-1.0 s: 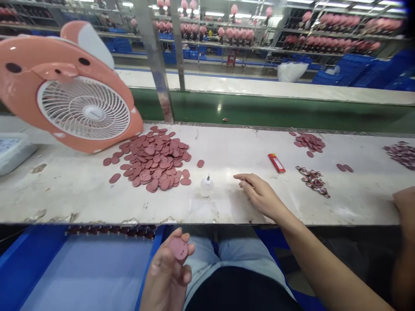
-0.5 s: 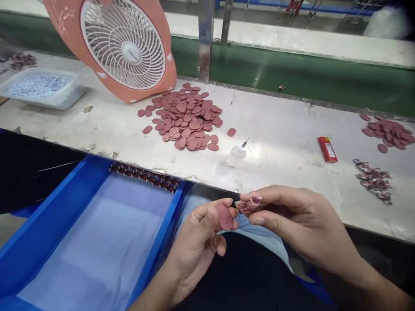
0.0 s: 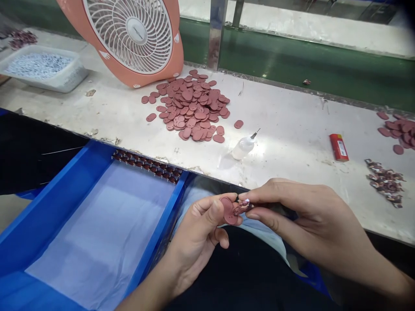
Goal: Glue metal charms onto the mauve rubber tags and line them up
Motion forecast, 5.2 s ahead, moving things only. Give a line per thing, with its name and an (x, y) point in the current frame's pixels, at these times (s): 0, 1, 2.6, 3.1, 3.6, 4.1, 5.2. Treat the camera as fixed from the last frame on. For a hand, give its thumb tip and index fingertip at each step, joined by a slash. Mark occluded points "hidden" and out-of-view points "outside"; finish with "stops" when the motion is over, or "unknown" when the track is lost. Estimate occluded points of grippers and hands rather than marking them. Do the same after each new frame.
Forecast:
mauve oval rubber tag: (228, 211) (229, 208) (226, 219) (227, 213) hidden hidden (229, 212)
small metal charm: (242, 206) (236, 206) (239, 240) (236, 226) (253, 248) (278, 282) (235, 216)
left hand: (223, 197)/(235, 206) (219, 195)/(235, 206) (226, 216)/(237, 209) (227, 200)/(238, 200) unknown

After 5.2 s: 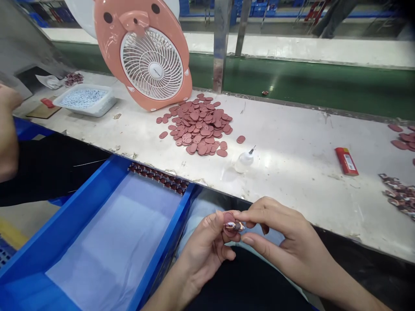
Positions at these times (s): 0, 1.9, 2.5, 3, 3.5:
mauve oval rubber tag: (229, 223) (122, 177) (125, 175) hidden hidden
small metal charm: (233, 226) (123, 175) (126, 174) hidden hidden
left hand: (225, 211)/(236, 221) (127, 173)/(122, 176) (128, 172)/(124, 175) (157, 166)/(154, 159) (202, 153)/(204, 153)

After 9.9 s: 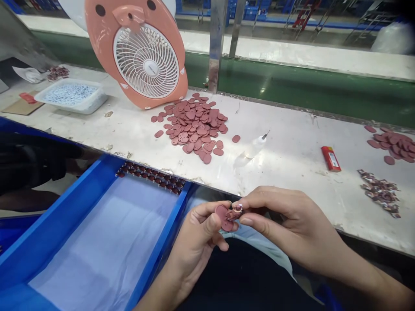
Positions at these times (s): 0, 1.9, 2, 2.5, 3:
mauve oval rubber tag: (224, 218) (242, 246) (239, 237) (230, 220) (224, 212)
small metal charm: (235, 212) (263, 277) (256, 261) (240, 230) (230, 214)
left hand: (222, 213)/(229, 209) (238, 245)/(237, 226) (234, 239)/(236, 222) (225, 215)/(231, 210) (210, 202)/(225, 201)

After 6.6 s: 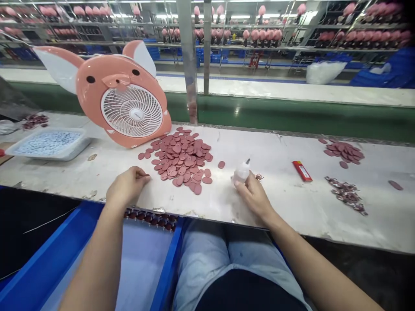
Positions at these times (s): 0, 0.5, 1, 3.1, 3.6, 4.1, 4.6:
clear glue bottle with needle tip: (242, 175) (242, 227) (239, 237) (284, 262) (281, 261) (284, 257) (275, 237)
mauve oval rubber tag: (144, 176) (221, 235) (218, 257) (205, 247) (206, 248) (208, 248) (206, 245)
left hand: (157, 176)/(147, 177) (221, 238)/(211, 241) (215, 264)/(221, 248) (203, 260)/(205, 235) (205, 261)/(203, 236) (207, 262)/(206, 237) (202, 255)/(203, 234)
right hand: (234, 180)/(235, 177) (216, 242)/(228, 228) (218, 263)/(227, 243) (282, 304)/(258, 237) (277, 283)/(261, 237) (272, 280)/(261, 232) (296, 249)/(258, 221)

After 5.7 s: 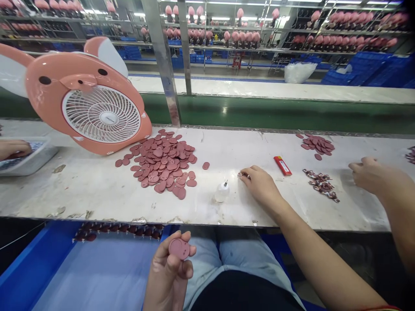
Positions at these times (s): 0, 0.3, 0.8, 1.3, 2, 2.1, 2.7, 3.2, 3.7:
mauve oval rubber tag: (179, 250) (188, 252) (201, 263) (201, 263) (199, 258) (198, 258) (198, 259) (196, 259) (201, 261)
small metal charm: (244, 175) (254, 185) (212, 250) (199, 257) (196, 256) (195, 256) (195, 264) (194, 268) (203, 275)
left hand: (179, 248)/(177, 234) (184, 251)/(189, 237) (193, 262)/(206, 249) (191, 261)/(208, 250) (190, 250)/(204, 247) (189, 250)/(204, 247) (191, 250)/(203, 245) (190, 252)/(201, 247) (199, 253)/(205, 248)
right hand: (238, 173)/(242, 173) (254, 174)/(247, 178) (221, 254)/(213, 243) (214, 260)/(203, 255) (210, 256)/(199, 255) (209, 258)/(200, 257) (210, 260)/(199, 261) (210, 260)/(197, 266) (216, 265)/(205, 271)

